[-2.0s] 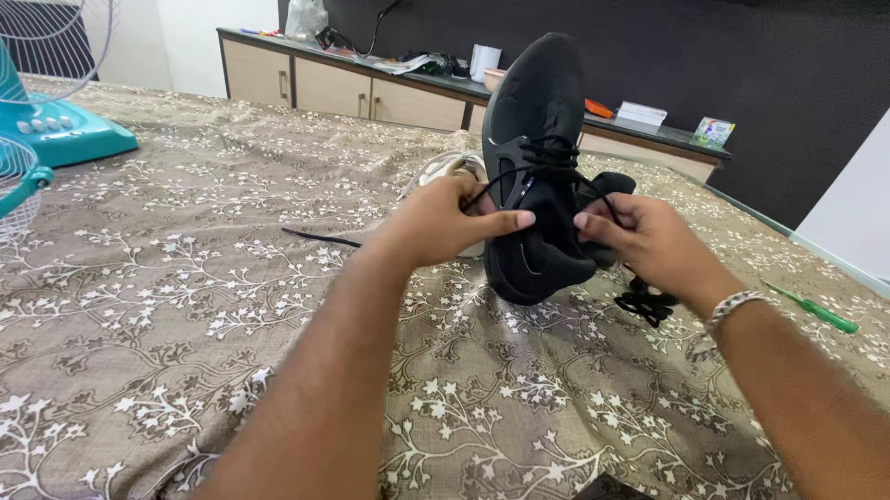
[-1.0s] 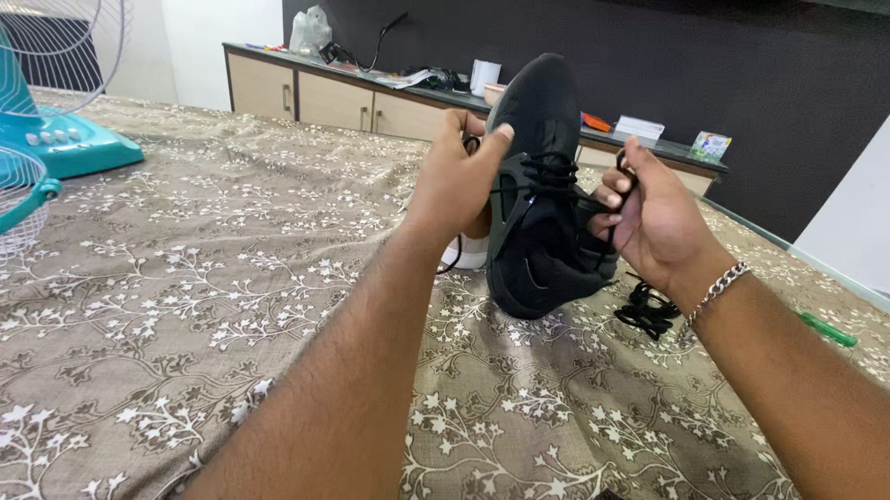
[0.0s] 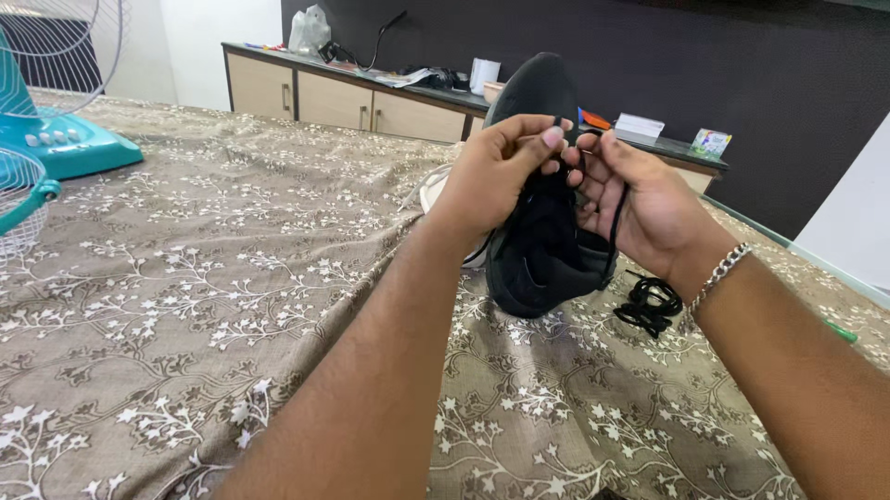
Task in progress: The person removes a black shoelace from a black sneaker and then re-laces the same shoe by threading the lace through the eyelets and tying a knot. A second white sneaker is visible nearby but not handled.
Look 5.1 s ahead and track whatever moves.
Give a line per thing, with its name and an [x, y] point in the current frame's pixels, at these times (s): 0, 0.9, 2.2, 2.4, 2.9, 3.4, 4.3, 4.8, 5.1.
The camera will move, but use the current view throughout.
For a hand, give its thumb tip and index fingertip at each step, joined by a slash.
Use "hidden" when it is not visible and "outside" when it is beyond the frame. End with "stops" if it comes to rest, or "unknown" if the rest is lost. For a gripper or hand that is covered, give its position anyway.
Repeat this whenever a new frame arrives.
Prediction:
black shoelace: [577, 147] [578, 147] [578, 157] [581, 154] [578, 152] [568, 162] [547, 175] [539, 177] [541, 180]
left hand: [556, 127]/[567, 126] [570, 149]/[568, 132] [574, 152]/[565, 147] [574, 153]/[575, 144] [569, 161]/[558, 141] [563, 130]/[567, 135] [482, 121]/[456, 120] [463, 129]/[424, 115] [477, 133]/[441, 122]
right hand: [615, 130]/[585, 147] [589, 159]/[565, 151] [590, 158]/[575, 154] [597, 152]/[582, 155] [605, 154]/[599, 143] [586, 167]/[582, 153] [618, 222]/[619, 219] [622, 247]/[623, 243] [619, 257]/[618, 251]

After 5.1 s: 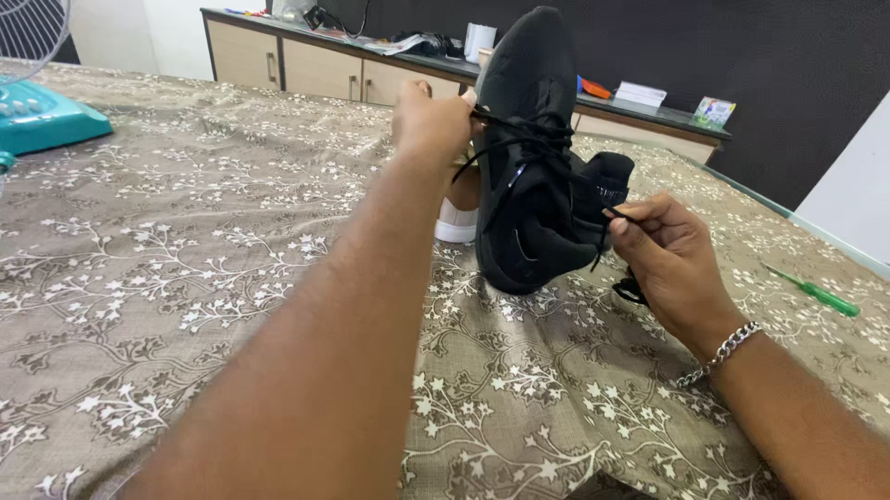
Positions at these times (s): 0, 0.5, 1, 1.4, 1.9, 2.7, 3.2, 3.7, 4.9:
black sneaker: [528, 158] [535, 151] [585, 112] [699, 42] [618, 91] [527, 156] [520, 179] [532, 169] [543, 142]
white and tan sneaker: hidden hidden [451, 189] [437, 163] [448, 164] [383, 179] [369, 163] [363, 137] [357, 145]
white and tan sneaker: [459, 203] [461, 189] [516, 195] [531, 189] [532, 187] [452, 181] [442, 178] [450, 152] [465, 134]
black shoelace: [537, 140] [505, 90] stops
left hand: [468, 94]/[429, 83] [454, 176]/[463, 146] [505, 214]/[496, 163] [537, 190]/[510, 168] [531, 187]/[514, 171] [435, 189]/[430, 167] [458, 214]/[437, 161] [460, 185]/[427, 165] [488, 202]/[467, 154]
right hand: [618, 225]/[617, 219] [526, 295]/[541, 215] [598, 222]/[626, 190] [684, 122]/[746, 80] [626, 160]/[658, 122] [552, 183]/[566, 146] [538, 213]/[554, 170] [528, 218]/[597, 143] [546, 207]/[589, 168]

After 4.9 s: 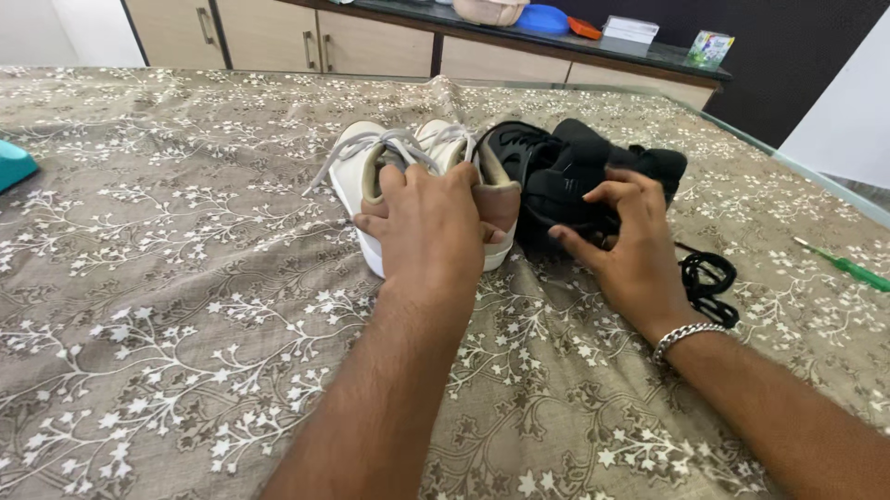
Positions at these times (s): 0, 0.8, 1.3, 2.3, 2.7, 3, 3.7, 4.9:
black sneaker: [548, 178] [526, 195] [526, 195] hidden hidden hidden hidden hidden
black sneaker: [637, 169] [595, 203] [602, 193] [540, 157] [529, 171] [516, 179] [511, 170] [488, 123]
white and tan sneaker: [367, 192] [360, 180] [376, 179] [374, 211] stops
white and tan sneaker: [476, 192] [453, 194] [466, 194] [438, 205] stops
black shoelace: [706, 285] [706, 285] [706, 285] [706, 285] [706, 285] [706, 285] [646, 285] [681, 257]
left hand: [496, 236]/[473, 189] [477, 237]/[431, 184] [451, 246]/[454, 184] [551, 210]/[501, 182] [521, 232]/[484, 198] [508, 226]/[474, 201] [504, 222]/[466, 188] [660, 157]/[646, 96]
right hand: [553, 237]/[593, 197] [571, 205]/[630, 164] [593, 226]/[632, 175] [528, 286]/[564, 258] [592, 253]/[598, 241] [640, 257]/[674, 250] [623, 252]/[633, 244] [713, 160]/[687, 172]

